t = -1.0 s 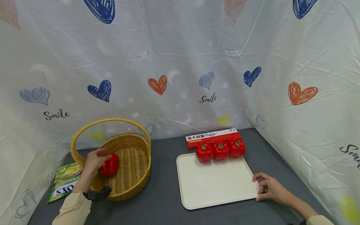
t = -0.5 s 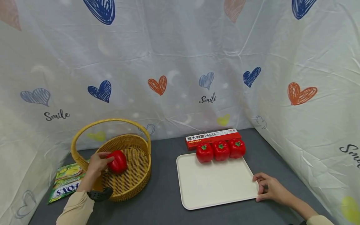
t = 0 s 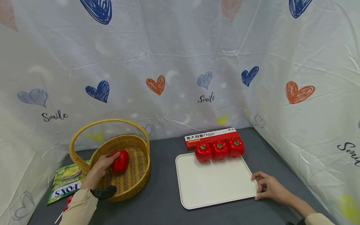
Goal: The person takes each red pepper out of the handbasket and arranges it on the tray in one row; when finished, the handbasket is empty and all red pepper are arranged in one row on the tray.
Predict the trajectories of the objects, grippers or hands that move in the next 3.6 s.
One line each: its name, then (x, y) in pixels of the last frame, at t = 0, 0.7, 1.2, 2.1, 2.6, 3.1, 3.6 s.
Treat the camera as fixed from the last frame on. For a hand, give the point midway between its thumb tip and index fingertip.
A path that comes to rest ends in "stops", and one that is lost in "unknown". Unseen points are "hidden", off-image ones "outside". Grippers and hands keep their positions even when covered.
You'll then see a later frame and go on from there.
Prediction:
red bell pepper: (120, 161) (127, 153) (127, 155) (139, 160) (169, 160) (181, 158) hidden
left hand: (112, 153) (123, 150) (122, 152) (132, 157) (164, 157) (178, 154) unknown

